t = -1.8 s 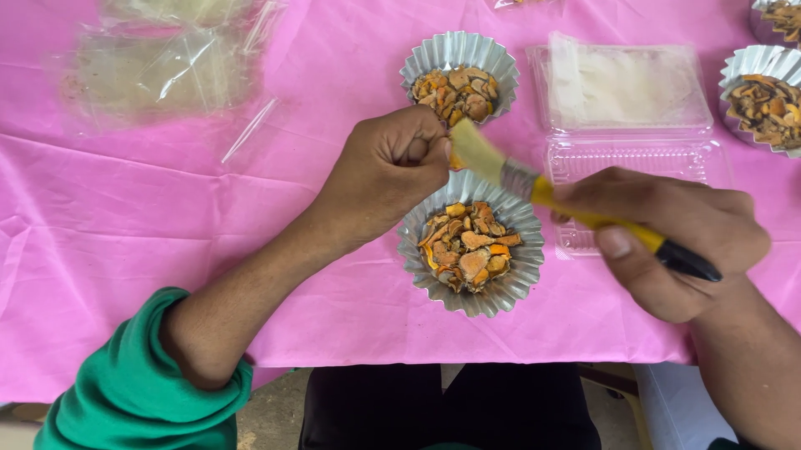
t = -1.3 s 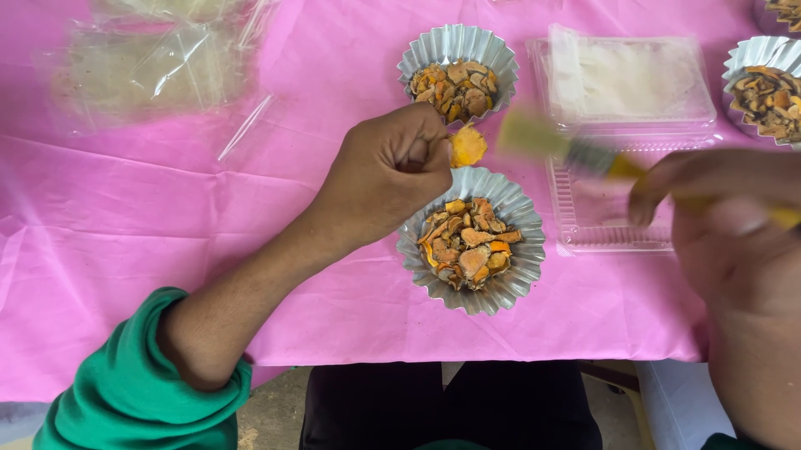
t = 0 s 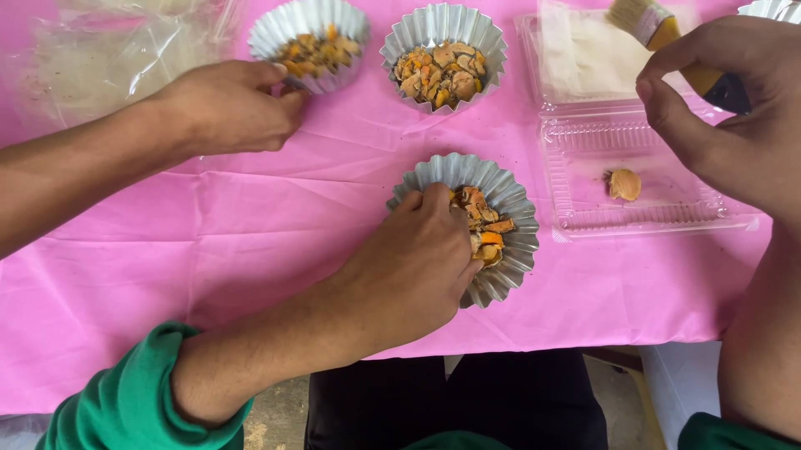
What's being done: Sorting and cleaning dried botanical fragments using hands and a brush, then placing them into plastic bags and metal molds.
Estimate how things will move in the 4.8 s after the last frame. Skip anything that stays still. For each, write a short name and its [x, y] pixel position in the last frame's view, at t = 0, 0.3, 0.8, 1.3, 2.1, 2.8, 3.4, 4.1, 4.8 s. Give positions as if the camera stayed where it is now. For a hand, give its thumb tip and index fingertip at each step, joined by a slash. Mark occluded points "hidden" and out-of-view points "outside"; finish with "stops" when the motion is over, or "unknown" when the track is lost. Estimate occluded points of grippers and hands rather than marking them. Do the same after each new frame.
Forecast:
yellow-handled brush: [678, 53] [673, 42] [576, 96] [534, 104] [621, 139] [628, 161] [590, 205] [596, 202] [569, 224]
oval dried turmeric slice: hidden hidden [464, 138] [479, 175] [467, 168] [446, 141] [441, 130] [442, 137] [435, 112]
left hand: [469, 261]/[436, 273] [466, 252]/[449, 271] [447, 146]/[465, 148] [463, 179]/[485, 196] [454, 175]/[463, 187] [432, 147]/[455, 143] [429, 138]/[453, 141] [438, 143]/[455, 149] [423, 129]/[454, 124]
right hand: [640, 78]/[646, 82] [644, 67]/[640, 77] [571, 162]/[547, 126] [472, 207]/[498, 134] [656, 161]/[636, 106] [680, 195]/[617, 161] [618, 219]/[577, 186] [624, 209]/[573, 177] [592, 234]/[566, 214]

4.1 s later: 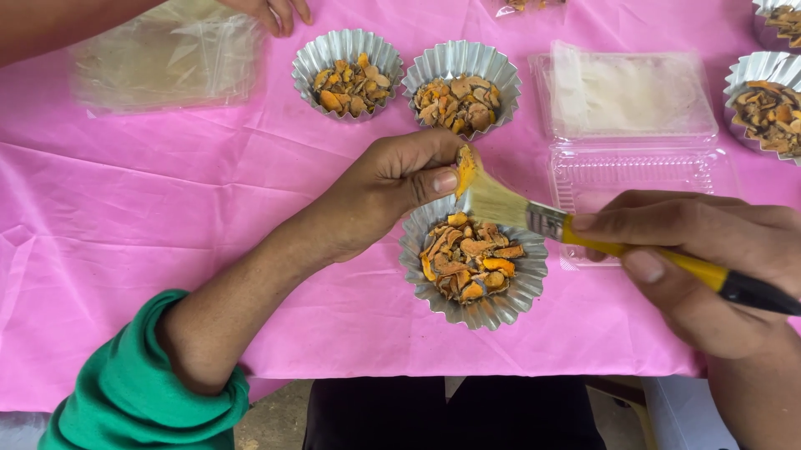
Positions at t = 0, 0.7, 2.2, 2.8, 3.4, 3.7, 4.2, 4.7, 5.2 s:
yellow-handled brush: [607, 240] [581, 259] [615, 250] [612, 250] [605, 227] [626, 221] [613, 245] [663, 222] [541, 151]
oval dried turmeric slice: [464, 170] [460, 148] [464, 164] [471, 161] [471, 178] [473, 171] [467, 169] [475, 172] [492, 174]
left hand: [460, 176]/[475, 181] [448, 163]/[476, 159] [454, 172]/[480, 165] [460, 175]/[484, 170] [464, 176]/[494, 163] [462, 176]/[497, 166] [463, 177]/[487, 174] [468, 180]/[480, 188] [498, 192]/[491, 199]
right hand: [634, 249]/[585, 215] [603, 270]/[578, 250] [634, 261]/[596, 241] [635, 254]/[599, 215] [636, 253]/[609, 224] [660, 246]/[631, 212] [633, 256]/[599, 232] [690, 238]/[644, 225] [489, 230]/[501, 164]

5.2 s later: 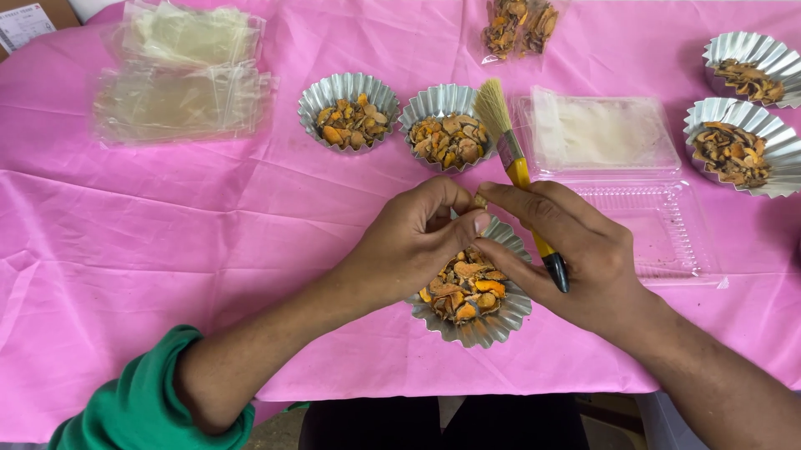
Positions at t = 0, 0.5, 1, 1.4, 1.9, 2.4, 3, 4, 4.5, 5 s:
yellow-handled brush: [522, 183] [538, 190] [531, 193] [535, 196] [603, 265] [622, 236] [617, 262] [593, 260] [627, 262] [601, 259]
oval dried turmeric slice: [479, 202] [498, 234] [490, 238] [489, 230] [469, 195] [471, 197] [467, 190] [467, 198] [471, 200] [469, 191]
left hand: [486, 218]/[480, 225] [477, 233]/[482, 245] [475, 239]/[501, 237] [473, 234]/[506, 228] [455, 199]/[483, 194] [459, 197]/[484, 193] [460, 202]/[482, 192] [459, 204]/[488, 195] stops
right hand: [478, 252]/[487, 193] [505, 265]/[506, 201] [497, 268]/[499, 206] [514, 267]/[519, 207] [637, 265]/[592, 235] [654, 257]/[611, 224] [640, 260]/[602, 239] [628, 264]/[590, 238] [654, 263]/[602, 239] [639, 262]/[592, 236]

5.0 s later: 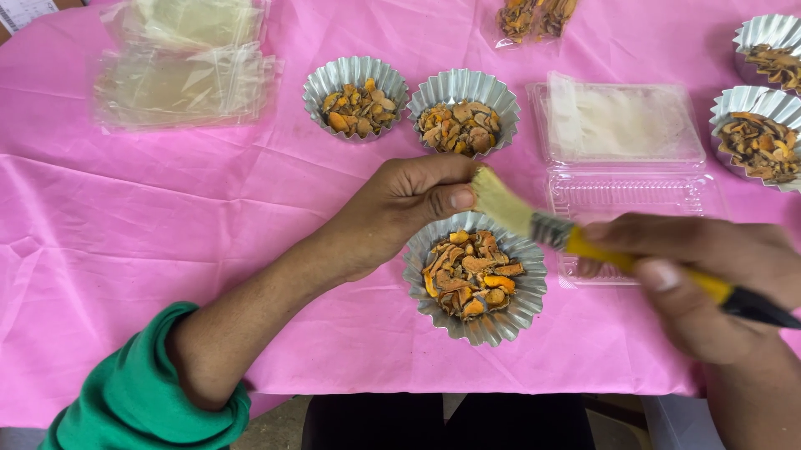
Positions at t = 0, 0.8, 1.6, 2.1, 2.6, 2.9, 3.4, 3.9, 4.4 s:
yellow-handled brush: [619, 257] [595, 163] [543, 193] [523, 210] [535, 210] [529, 213] [650, 213] [599, 239] [628, 243]
oval dried turmeric slice: [478, 183] [555, 210] hidden hidden hidden hidden [602, 221] stops
small tan dried turmeric slice: hidden hidden hidden [490, 247] [507, 247] [503, 251] [478, 186] [471, 193] [473, 185]
left hand: [473, 198]/[501, 185] [503, 251]/[515, 246] [451, 266]/[468, 264] [489, 251]/[475, 271] [496, 247]/[510, 256] [495, 258]/[507, 263] [469, 196]/[494, 187] [463, 192]/[491, 177] [464, 198]/[489, 183]
right hand: [662, 263]/[610, 232] [545, 248]/[551, 186] [526, 250]/[515, 220] [508, 256]/[495, 245] [518, 253]/[506, 236] [511, 252]/[505, 237] [690, 224]/[666, 195] [620, 247]/[592, 218] [645, 250]/[617, 223]

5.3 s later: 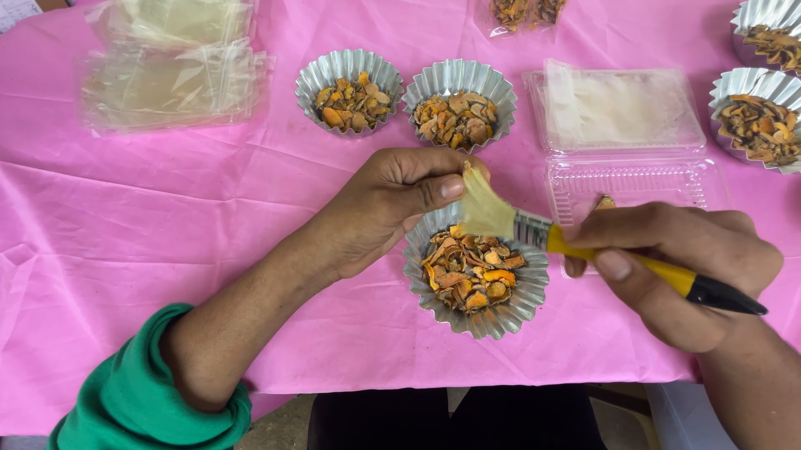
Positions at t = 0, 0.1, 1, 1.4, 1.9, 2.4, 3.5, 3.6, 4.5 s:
yellow-handled brush: [598, 251] [622, 253] [544, 187] [569, 184] [549, 207] [647, 182] [652, 237] [604, 246] [541, 192]
small tan dried turmeric slice: [471, 175] [472, 178] [495, 202] [524, 223] [517, 250] [493, 206] [476, 173] [472, 183] [510, 227]
left hand: [461, 189]/[485, 173] [462, 189]/[486, 172] [499, 217]/[496, 197] [499, 223]/[514, 228] [502, 249]/[512, 268] [482, 217]/[509, 212] [463, 183]/[496, 174] [466, 188]/[497, 182] [501, 236]/[531, 232]
right hand: [612, 247]/[593, 229] [631, 249]/[609, 228] [508, 221]/[512, 204] [539, 215]/[537, 203] [538, 241]/[525, 232] [647, 186]/[640, 158] [661, 266]/[621, 223] [627, 265]/[598, 237] [510, 245]/[507, 200]

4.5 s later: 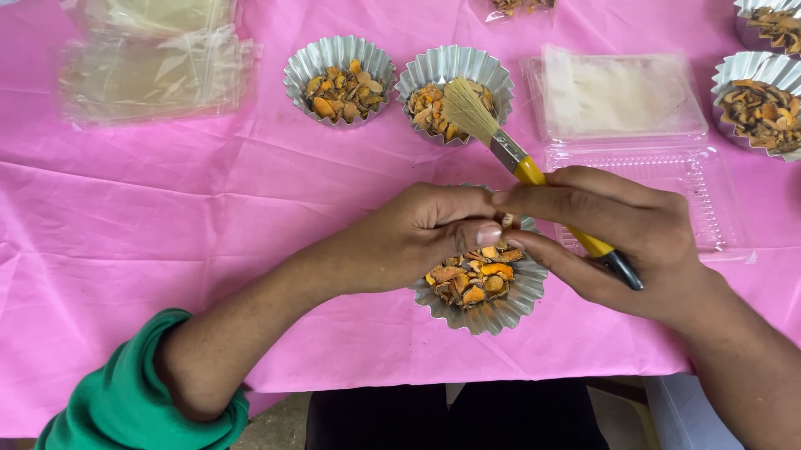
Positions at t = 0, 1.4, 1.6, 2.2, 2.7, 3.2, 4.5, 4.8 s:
yellow-handled brush: [541, 185] [540, 207] [538, 206] [556, 203] [548, 205] [631, 183] [612, 250] [615, 253]
small tan dried turmeric slice: [508, 221] hidden hidden hidden hidden [595, 191] stops
elongated dried turmeric slice: hidden hidden [492, 233] [506, 239] [502, 241] [497, 217] [466, 165] [469, 169]
left hand: [499, 232]/[531, 227] [450, 251]/[429, 272] [480, 234]/[459, 255] [493, 234]/[505, 246] [493, 250]/[490, 268] [486, 237]/[481, 247] [463, 194]/[461, 201] [470, 205]/[472, 210]
right hand: [509, 241]/[506, 194] [524, 247]/[508, 223] [508, 252]/[500, 225] [524, 231]/[516, 226] [517, 229]/[508, 219] [633, 187]/[618, 154] [662, 270]/[622, 225] [665, 273]/[614, 228]

